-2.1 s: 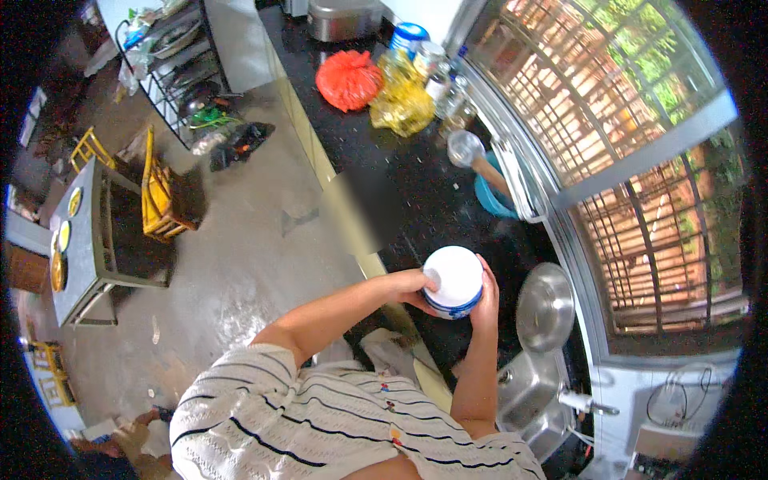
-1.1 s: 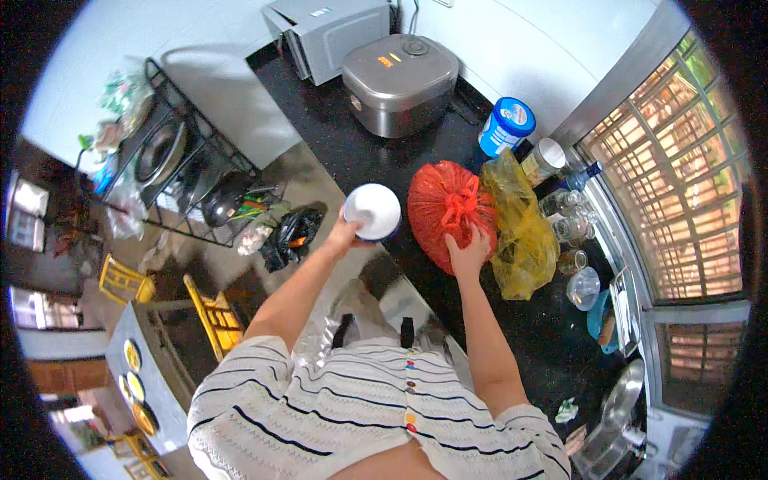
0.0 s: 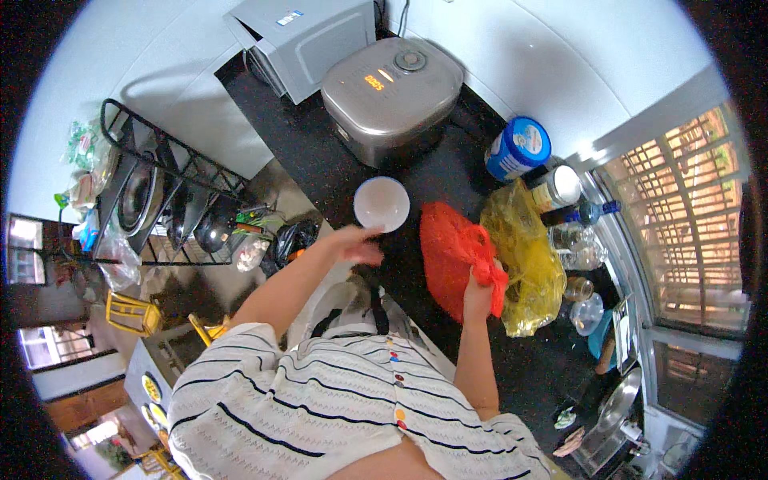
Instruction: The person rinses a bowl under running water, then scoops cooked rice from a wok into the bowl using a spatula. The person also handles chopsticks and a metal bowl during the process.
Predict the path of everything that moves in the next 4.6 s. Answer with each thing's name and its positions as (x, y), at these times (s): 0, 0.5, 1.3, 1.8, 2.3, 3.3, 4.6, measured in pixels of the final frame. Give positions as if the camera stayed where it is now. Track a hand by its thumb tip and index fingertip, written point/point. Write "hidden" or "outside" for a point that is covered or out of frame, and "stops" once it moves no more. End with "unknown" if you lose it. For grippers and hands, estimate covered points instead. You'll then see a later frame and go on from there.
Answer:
red plastic bag: (458, 260) (448, 186) outside stops
left hand: (379, 230)/(373, 236) (402, 192)/(413, 167) outside outside (455, 286)/(475, 277) (621, 328)/(620, 326) (658, 325)/(659, 322)
right hand: (475, 266)/(486, 258) (459, 183)/(483, 162) outside (336, 56)/(343, 27) (467, 377)/(484, 375) (623, 375)/(625, 374) (612, 350)/(611, 352)

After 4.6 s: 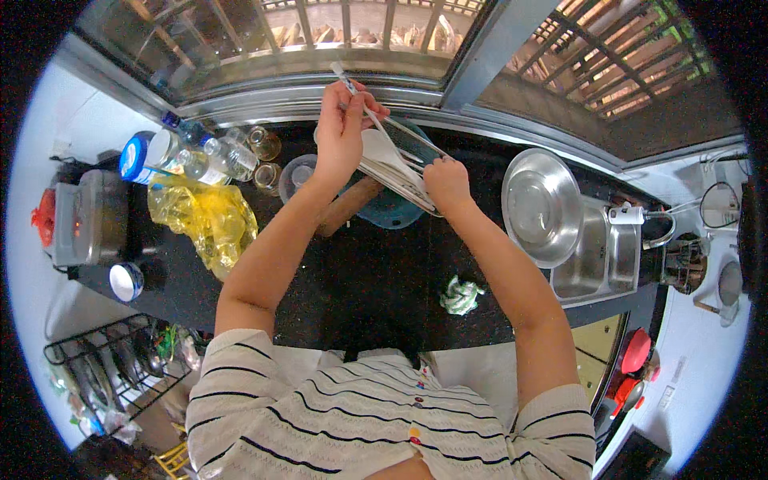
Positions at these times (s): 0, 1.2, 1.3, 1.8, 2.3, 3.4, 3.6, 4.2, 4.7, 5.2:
bunch of white chopsticks: (374, 118) (400, 246) (391, 253) (351, 248) (362, 246) (378, 241) (387, 236) (369, 244) (367, 246) (366, 253)
left hand: (360, 96)/(362, 91) (398, 268)/(371, 247) (388, 265)/(386, 250) (360, 250)/(358, 242) (368, 245)/(369, 237) (385, 242)/(392, 237) (394, 238)/(401, 233) (379, 236)/(389, 238) (368, 240)/(382, 231) (370, 249)/(383, 241)
right hand: (432, 176)/(435, 178) (437, 292)/(431, 291) (430, 293)/(425, 293) (423, 187)/(424, 184) (419, 176)/(424, 173) (424, 172)/(430, 166) (444, 205)/(443, 200) (428, 196)/(430, 192) (422, 186)/(423, 184) (423, 181)/(423, 181)

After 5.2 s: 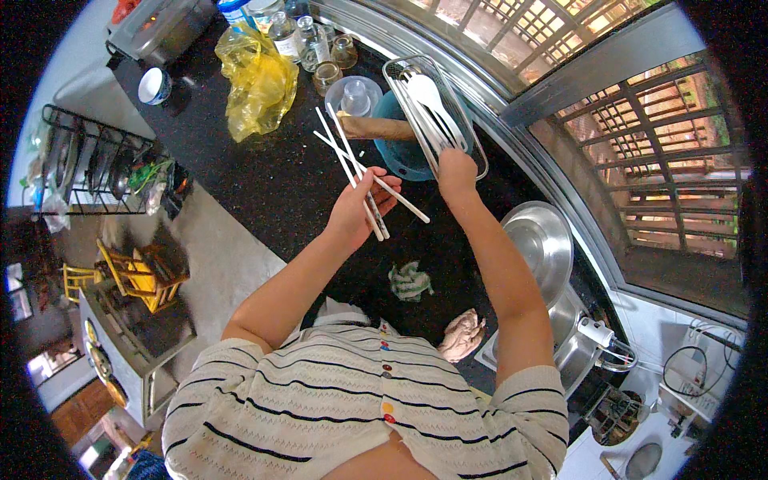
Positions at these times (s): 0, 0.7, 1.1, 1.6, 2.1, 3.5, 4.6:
bunch of white chopsticks: (361, 173) (377, 173) (384, 168) (362, 156) (358, 160) (384, 170) (388, 169)
left hand: (367, 171)/(382, 173) (389, 169)/(402, 162) (399, 172)/(409, 167) (377, 163)/(380, 147) (372, 165)/(375, 147) (395, 178)/(403, 160) (399, 179)/(409, 157)
right hand: (447, 162)/(447, 163) (423, 235)/(424, 228) (413, 232)/(417, 225) (456, 169)/(459, 167) (447, 160)/(454, 154) (409, 211)/(397, 215) (419, 210)/(404, 217)

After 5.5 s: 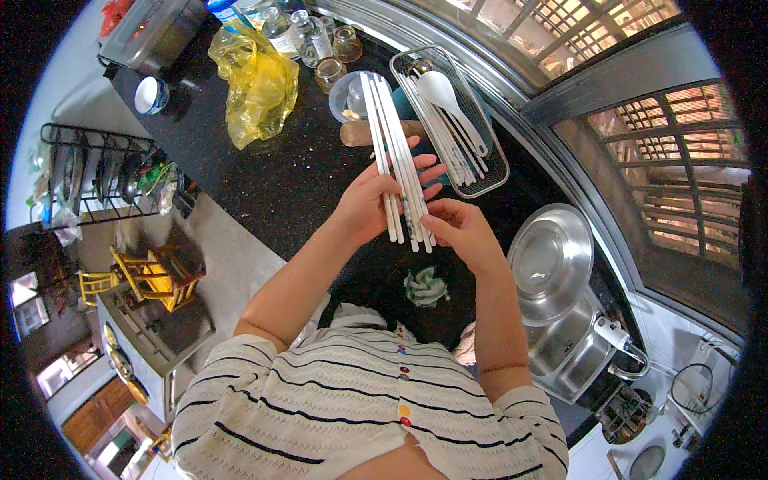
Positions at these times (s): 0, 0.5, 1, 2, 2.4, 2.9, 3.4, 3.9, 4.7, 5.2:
bunch of white chopsticks: (396, 164) (402, 168) (379, 163) (379, 173) (381, 171) (382, 173) (382, 176) (397, 202) (492, 322) (521, 376)
pair of black chopsticks: (462, 139) (462, 139) (462, 139) (456, 127) (445, 118) (444, 113) (446, 119) (503, 186) (484, 360) (526, 392)
left hand: (400, 191)/(414, 142) (414, 203)/(420, 147) (389, 165)/(396, 152) (389, 175)/(397, 168) (390, 173)/(400, 166) (392, 174)/(399, 168) (393, 179)/(400, 169) (410, 189)/(410, 201) (502, 309)/(493, 322) (533, 376)/(525, 379)
right hand: (424, 219)/(420, 216) (424, 227)/(422, 222) (483, 169)/(486, 170) (478, 162)/(480, 150) (480, 156)/(482, 152) (478, 159)/(479, 153) (474, 161)/(475, 153) (533, 223)/(527, 222) (470, 370)/(483, 370) (514, 414)/(521, 410)

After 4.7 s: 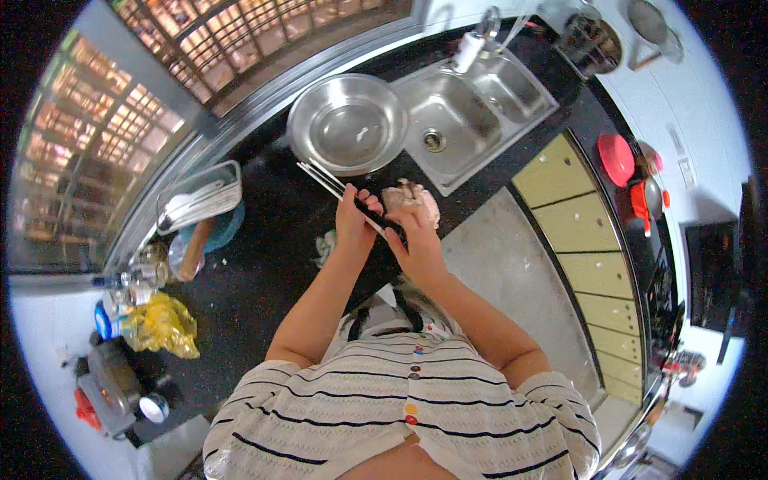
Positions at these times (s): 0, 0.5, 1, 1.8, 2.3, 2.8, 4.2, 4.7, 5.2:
bunch of white chopsticks: (346, 198) (461, 165) (453, 98) (456, 73) (473, 107) (472, 122) (470, 114) (582, 201) (613, 333)
pair of black chopsticks: (371, 215) (465, 163) (454, 97) (456, 74) (472, 105) (472, 122) (463, 118) (572, 252) (613, 337)
left hand: (349, 184)/(358, 196) (465, 151)/(468, 161) (451, 88)/(455, 94) (443, 62)/(455, 66) (463, 87)/(476, 92) (468, 96)/(480, 100) (472, 117)/(470, 117) (576, 202)/(581, 199) (609, 330)/(612, 325)
right hand: (391, 229)/(395, 215) (508, 178)/(507, 169) (486, 89)/(484, 77) (469, 73)/(465, 59) (428, 84)/(432, 87) (428, 103)/(430, 103) (532, 108)/(527, 99) (611, 284)/(609, 285) (606, 394)/(607, 401)

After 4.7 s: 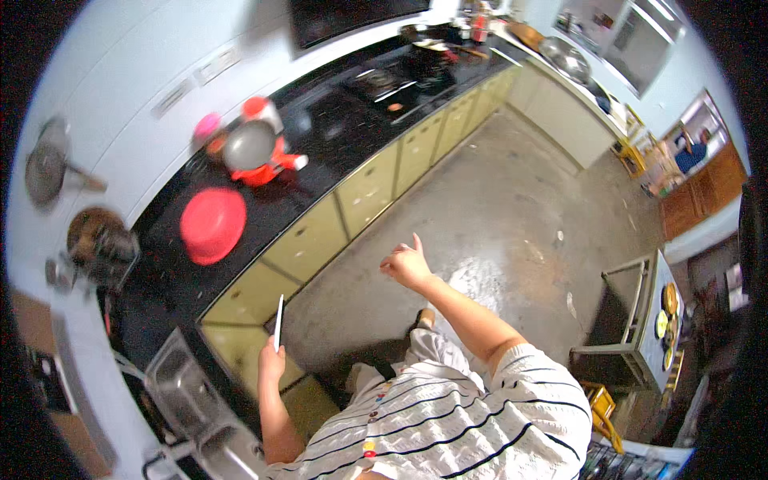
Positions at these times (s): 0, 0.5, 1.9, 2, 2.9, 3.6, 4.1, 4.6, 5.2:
bunch of white chopsticks: (277, 330) (454, 195) (506, 99) (506, 102) (538, 298) (366, 478) (263, 475) (222, 479) (236, 468)
pair of black chopsticks: (345, 342) (458, 195) (508, 98) (508, 102) (544, 298) (376, 476) (276, 477) (224, 478) (238, 470)
pair of white chopsticks: hidden (548, 55) (508, 58) (511, 57) (566, 276) outside outside outside outside
left hand: (281, 343)/(276, 332) (451, 209)/(443, 201) (518, 102)/(509, 106) (519, 106)/(510, 111) (547, 284)/(536, 283) (368, 465)/(371, 459) (269, 469)/(271, 462) (211, 474)/(208, 469) (228, 468)/(226, 464)
right hand: (384, 269)/(385, 266) (541, 205)/(549, 196) (514, 76)/(513, 79) (519, 75)/(520, 80) (519, 282)/(514, 281) (306, 478)/(320, 469) (194, 425)/(194, 425) (188, 418)/(176, 419) (225, 471)/(231, 468)

